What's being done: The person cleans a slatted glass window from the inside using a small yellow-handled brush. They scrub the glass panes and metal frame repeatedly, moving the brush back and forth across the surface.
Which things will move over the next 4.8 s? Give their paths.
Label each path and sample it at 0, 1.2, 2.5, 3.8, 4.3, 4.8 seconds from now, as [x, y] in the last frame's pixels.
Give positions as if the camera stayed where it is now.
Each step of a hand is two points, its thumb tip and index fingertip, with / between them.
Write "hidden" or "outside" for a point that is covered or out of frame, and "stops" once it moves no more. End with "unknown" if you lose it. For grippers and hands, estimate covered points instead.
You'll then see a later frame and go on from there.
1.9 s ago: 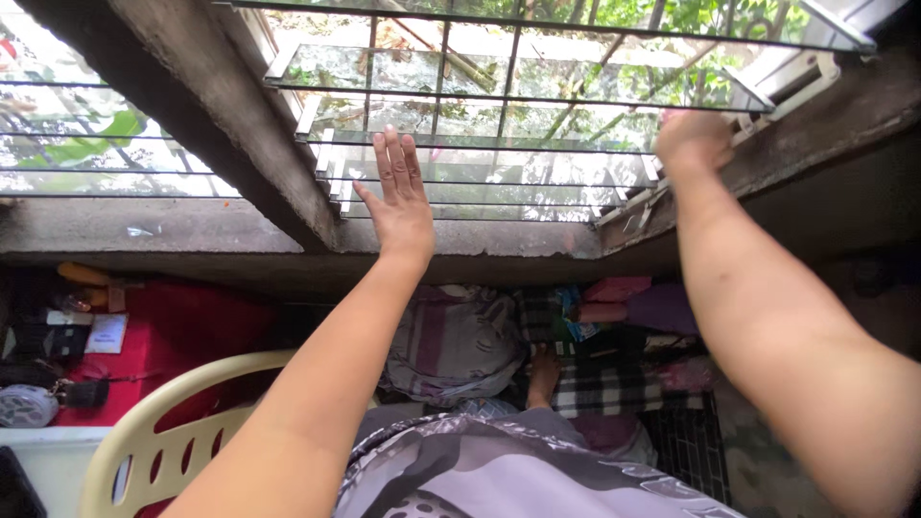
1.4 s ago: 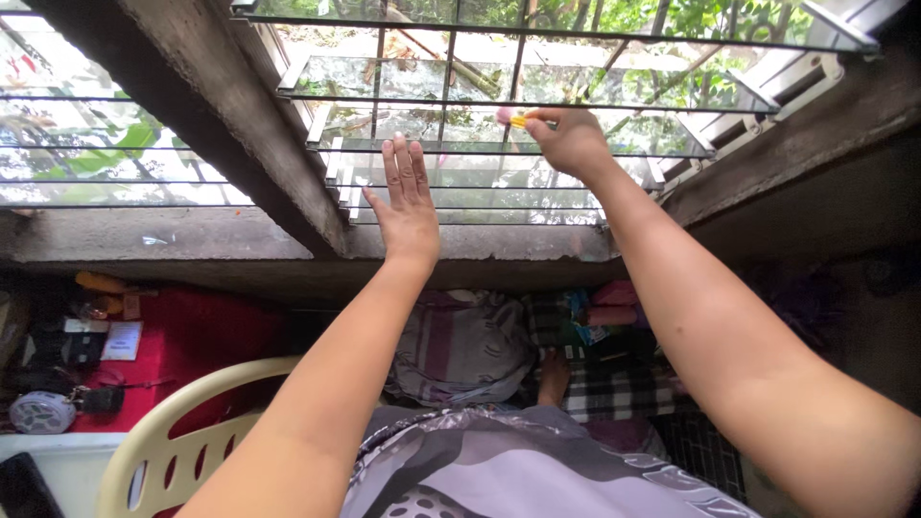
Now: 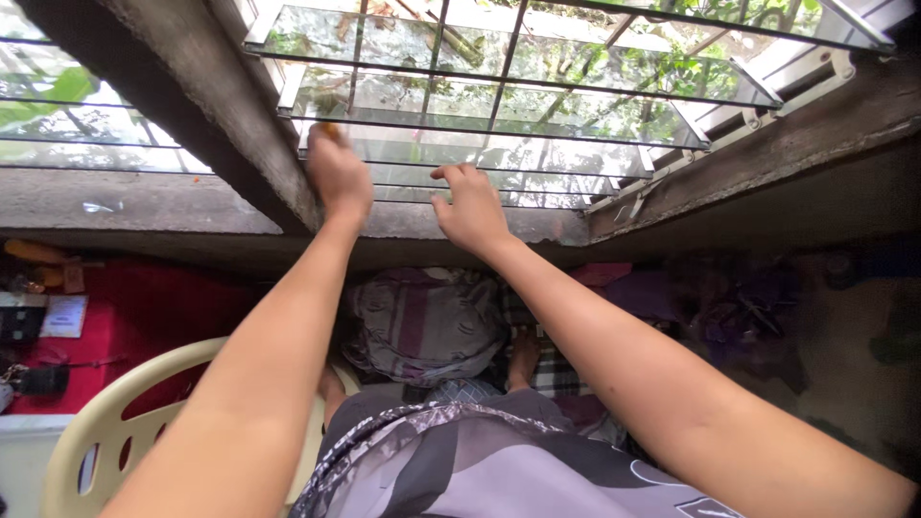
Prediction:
small yellow-handled brush: [330, 129] [334, 139] [300, 155] [433, 150] [401, 146] [429, 151]
left hand: [338, 130]/[333, 126] [326, 130]/[329, 132] [319, 160]/[316, 155] [391, 148]/[387, 143] [350, 127]/[359, 133] [347, 121]/[354, 127]

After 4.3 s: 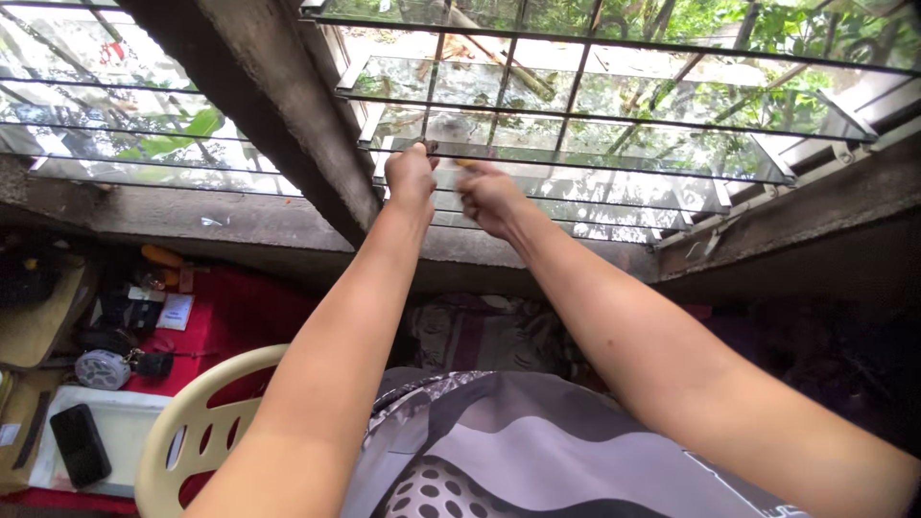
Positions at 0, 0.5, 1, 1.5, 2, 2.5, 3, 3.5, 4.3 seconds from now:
small yellow-handled brush: [463, 164] [487, 167] [469, 168] [452, 141] [462, 169] [499, 179] [532, 169] [510, 165] [482, 176]
right hand: [458, 169]/[455, 163] [485, 188]/[470, 174] [477, 186]/[462, 173] [450, 164]/[451, 166] [469, 181]/[463, 169] [500, 193]/[491, 178] [523, 176]/[519, 166] [505, 167]/[504, 159] [491, 193]/[486, 176]

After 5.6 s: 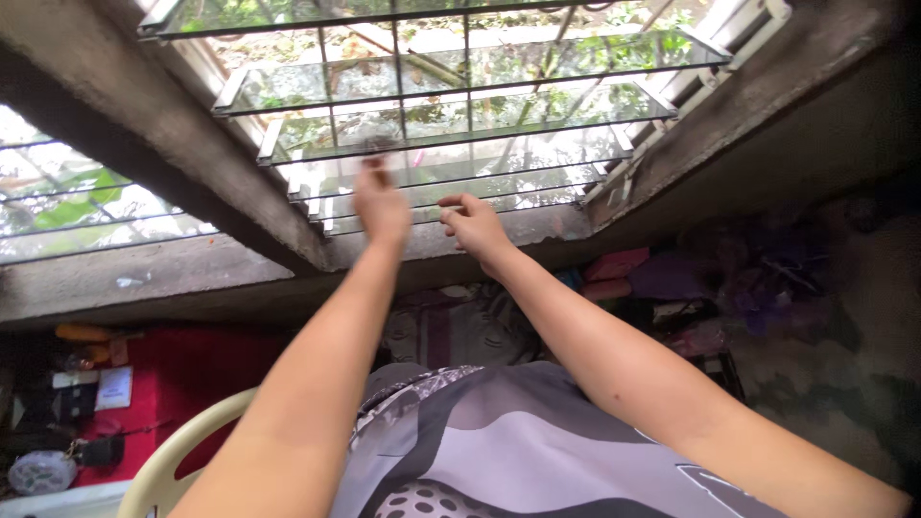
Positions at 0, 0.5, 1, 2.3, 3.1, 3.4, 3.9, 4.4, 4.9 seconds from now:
small yellow-handled brush: [378, 168] [313, 171] [333, 155] [291, 177] [315, 162] [313, 167] [304, 184] [305, 181] [334, 176]
left hand: [376, 166]/[376, 168] [328, 162]/[332, 160] [329, 153]/[332, 153] [303, 170]/[304, 166] [320, 159]/[318, 158] [318, 162]/[314, 159] [302, 179]/[295, 175] [319, 176]/[324, 180] [352, 172]/[349, 167]
right hand: [444, 212]/[442, 205] [473, 215]/[468, 208] [463, 227]/[457, 221] [435, 243]/[417, 178] stops

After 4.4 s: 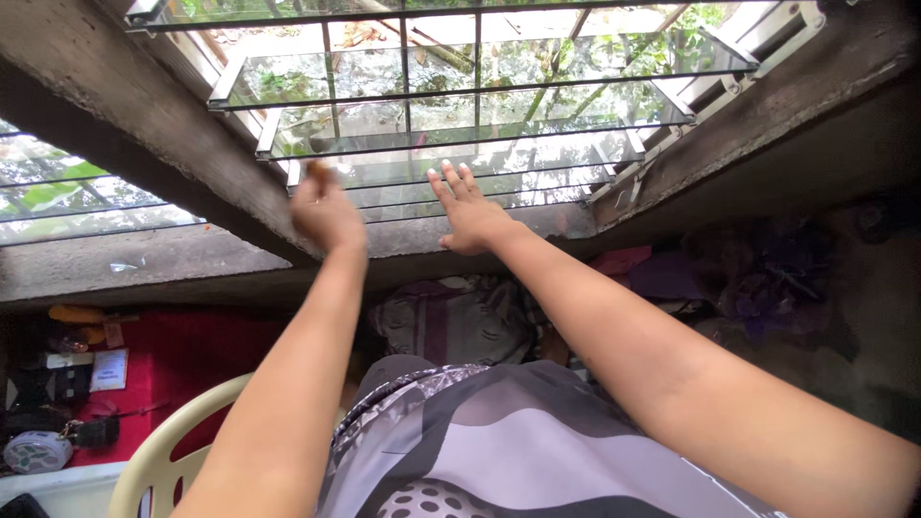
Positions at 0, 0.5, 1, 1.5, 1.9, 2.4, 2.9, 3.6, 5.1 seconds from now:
small yellow-handled brush: [318, 176] [348, 171] [373, 147] [407, 157] [387, 168] [327, 170] [420, 159] [440, 161] [471, 167]
left hand: [333, 171]/[338, 175] [367, 167]/[364, 162] [379, 148]/[385, 157] [415, 155]/[410, 148] [403, 164]/[396, 153] [341, 167]/[338, 158] [431, 163]/[421, 155] [374, 144]/[378, 151] [378, 146]/[369, 144]
right hand: [444, 246]/[431, 173] [444, 243]/[429, 170] [446, 242]/[432, 171] [448, 242]/[433, 171] [446, 240]/[432, 169] [443, 240]/[430, 169] [425, 203]/[425, 186] [448, 186]/[446, 174] [488, 192]/[484, 174]

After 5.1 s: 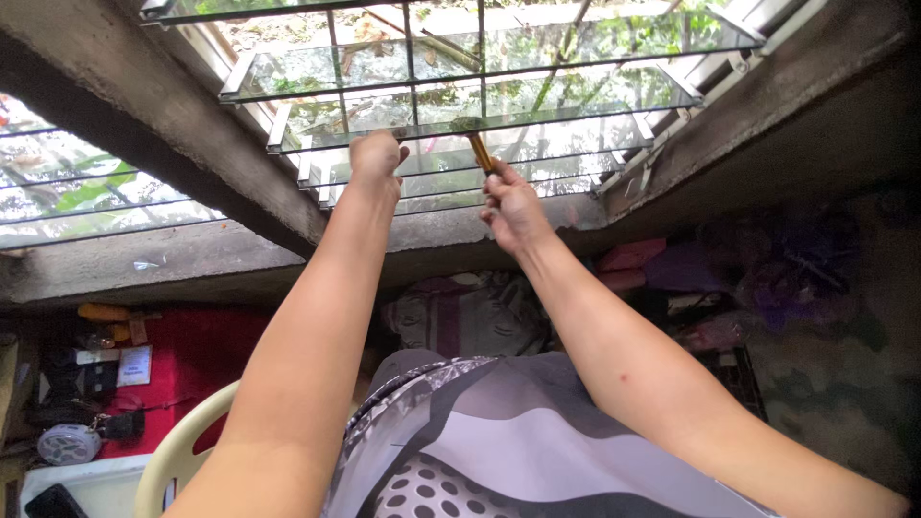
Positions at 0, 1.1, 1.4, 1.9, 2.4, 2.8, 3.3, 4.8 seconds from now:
small yellow-handled brush: [481, 152] [512, 134] [491, 131] [535, 141] [523, 141] [568, 147] [543, 152] [561, 128]
right hand: [498, 178]/[494, 160] [519, 153]/[519, 137] [506, 155]/[504, 138] [527, 164]/[527, 146] [530, 165]/[529, 152] [548, 173]/[554, 155] [551, 175]/[552, 158] [569, 144]/[567, 125]

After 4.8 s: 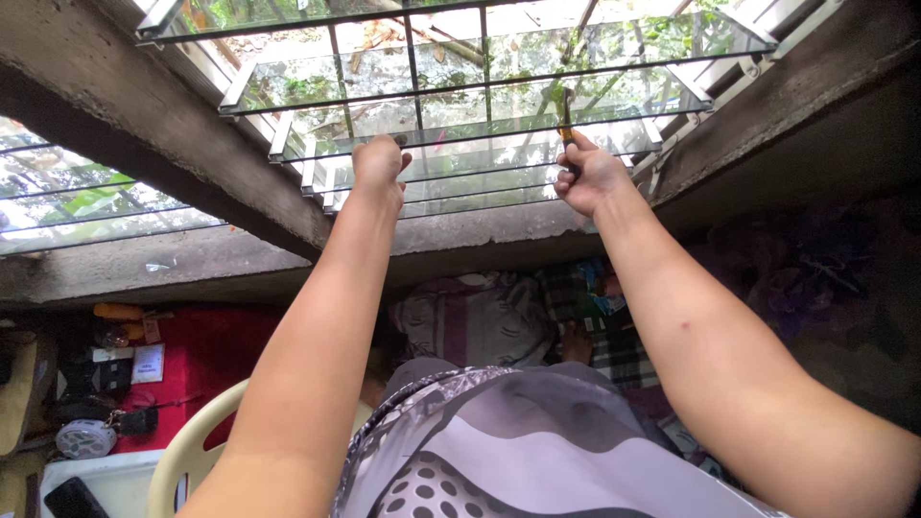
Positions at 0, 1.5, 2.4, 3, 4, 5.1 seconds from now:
small yellow-handled brush: [567, 131] [600, 145] [642, 126] [651, 122] [592, 152] [580, 140]
left hand: [387, 141]/[378, 139] [408, 131]/[409, 125] [402, 133]/[406, 129] [403, 130]/[407, 125] [398, 133]/[399, 129] [454, 222]/[442, 171]
right hand: [575, 147]/[573, 127] [606, 166]/[603, 151] [640, 143]/[644, 128] [642, 133]/[647, 118] [616, 149]/[624, 148] [594, 137]/[604, 136]

